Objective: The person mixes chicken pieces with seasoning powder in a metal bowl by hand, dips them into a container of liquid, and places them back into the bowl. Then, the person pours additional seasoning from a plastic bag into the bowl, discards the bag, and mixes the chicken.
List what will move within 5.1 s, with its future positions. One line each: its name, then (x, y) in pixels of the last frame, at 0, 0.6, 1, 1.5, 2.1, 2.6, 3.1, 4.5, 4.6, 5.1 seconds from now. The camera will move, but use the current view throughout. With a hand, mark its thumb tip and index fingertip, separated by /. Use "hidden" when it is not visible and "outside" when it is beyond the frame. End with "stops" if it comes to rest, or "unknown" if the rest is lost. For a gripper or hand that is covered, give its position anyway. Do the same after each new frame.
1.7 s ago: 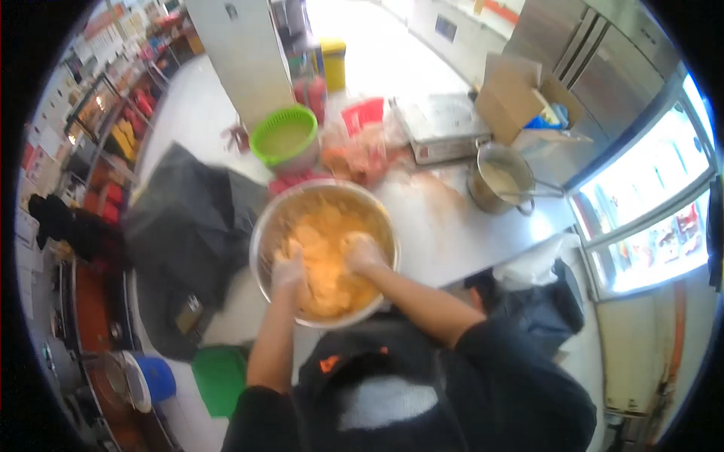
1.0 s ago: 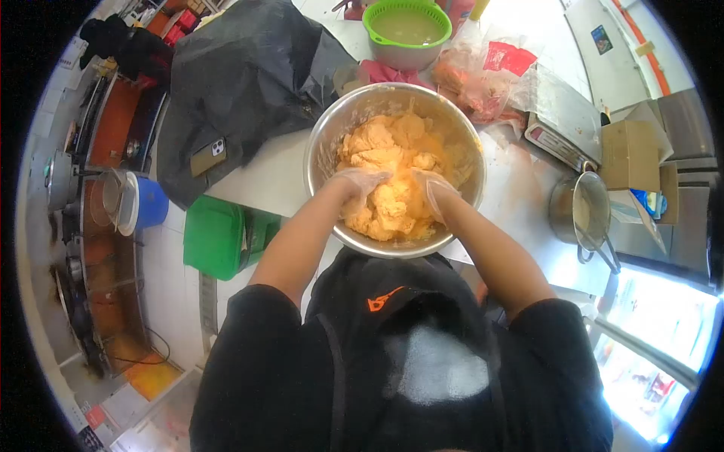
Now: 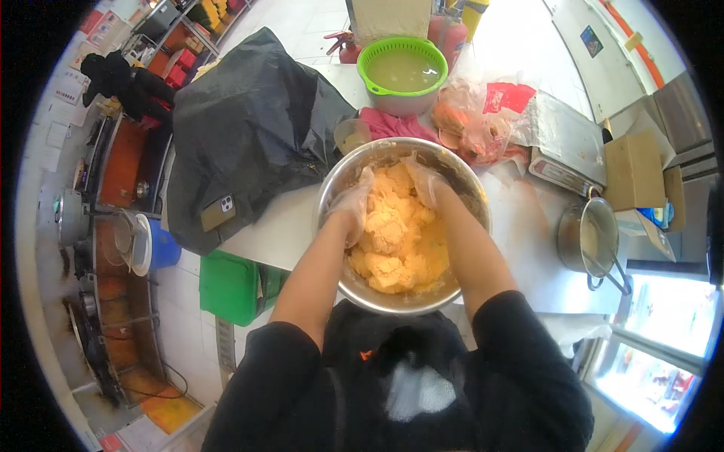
seasoned chicken pieces: (394, 228) (392, 231) (396, 225) (395, 223) (403, 221) (424, 225) (414, 225) (391, 215) (390, 218) (383, 220)
left hand: (368, 166)/(365, 184) (373, 202)/(373, 187) (365, 194)/(364, 185) (369, 190)/(358, 190) (381, 204)/(367, 208) (385, 199)/(374, 189) (378, 186)/(369, 183) (384, 191)/(387, 202) (385, 200)/(384, 212) (384, 210)/(376, 196)
right hand: (402, 161)/(401, 162) (402, 204)/(397, 197) (438, 205)/(430, 198) (434, 207)/(430, 202) (437, 197)/(438, 191) (421, 191)/(415, 183) (395, 196)/(390, 190) (406, 191)/(404, 196) (402, 201)/(395, 210) (414, 206)/(420, 208)

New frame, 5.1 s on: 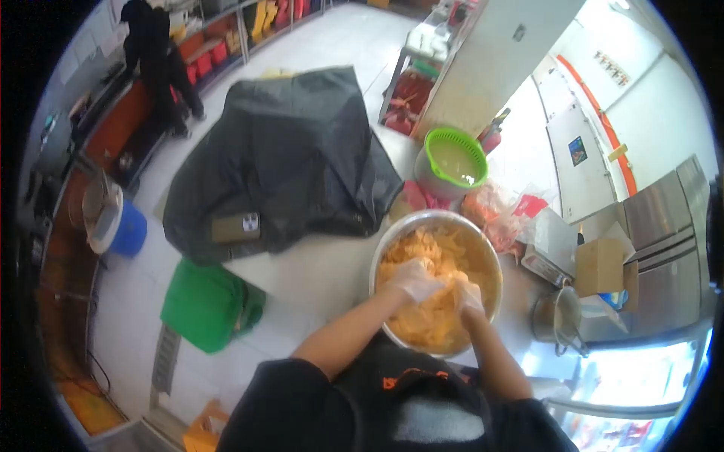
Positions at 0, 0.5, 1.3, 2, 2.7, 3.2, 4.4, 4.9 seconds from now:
seasoned chicken pieces: (428, 288) (428, 284) (417, 282) (415, 277) (426, 276) (412, 278) (411, 281) (430, 271)
left hand: (447, 280)/(429, 267) (428, 257)/(398, 242) (428, 277)/(420, 274) (411, 274)/(402, 276) (429, 265)/(414, 246) (419, 230)/(407, 235) (427, 222)/(410, 221) (442, 243)/(445, 239)
right hand: (452, 281)/(453, 283) (464, 272)/(453, 284) (435, 275)/(426, 277) (440, 296)/(436, 295) (451, 279)/(439, 289) (453, 245)/(446, 250) (463, 253)/(451, 248) (456, 241)/(444, 246)

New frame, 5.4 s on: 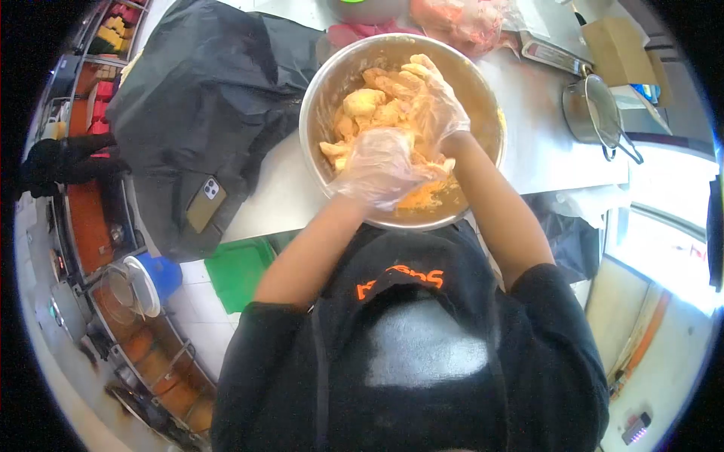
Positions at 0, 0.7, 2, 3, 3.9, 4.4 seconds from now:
seasoned chicken pieces: (385, 124) (392, 140) (402, 143) (399, 141) (402, 133) (413, 130)
left hand: (427, 149)/(405, 143) (400, 134)/(395, 134) (378, 119)/(376, 128) (389, 117)/(391, 128) (369, 53)/(371, 67) (401, 119)/(406, 89)
right hand: (423, 74)/(417, 58) (448, 68)/(444, 56) (444, 124)/(439, 126) (417, 136)/(414, 138) (442, 78)/(425, 80) (434, 107)/(419, 94)

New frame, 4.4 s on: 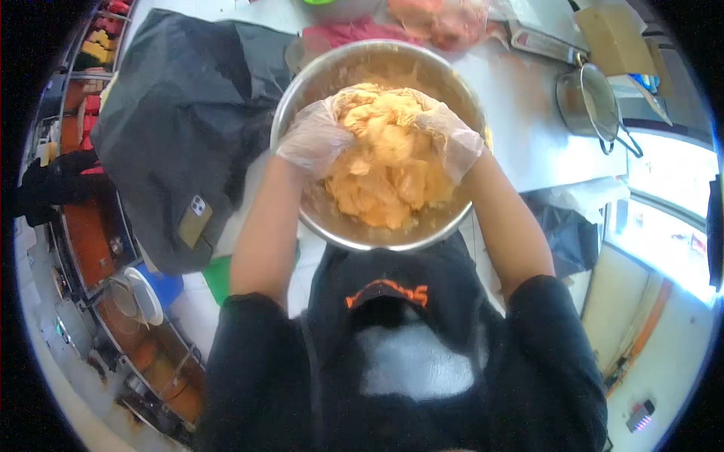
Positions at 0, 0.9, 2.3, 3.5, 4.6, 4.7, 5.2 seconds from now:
seasoned chicken pieces: (385, 147) (380, 156) (368, 202) (368, 202) (368, 202) (368, 202) hidden
left hand: (373, 133)/(379, 98) (350, 132)/(331, 137) (391, 87)/(374, 89) (342, 167)/(306, 142) (404, 384)/(391, 390) (438, 398)/(430, 403) (528, 399)/(531, 396)
right hand: (411, 115)/(395, 100) (412, 152)/(400, 122) (395, 98)/(350, 107) (444, 191)/(428, 181) (308, 283)/(287, 268) (334, 415)/(304, 417) (417, 422)/(410, 419)

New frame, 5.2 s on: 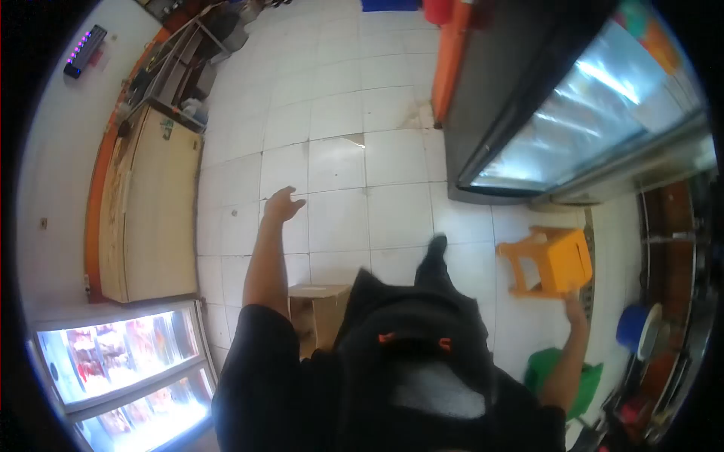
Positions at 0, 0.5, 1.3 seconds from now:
left hand: (305, 197)/(292, 189) (288, 261)/(288, 270) (197, 109)/(196, 112)
right hand: (555, 299)/(556, 294) (323, 29)/(317, 30) outside

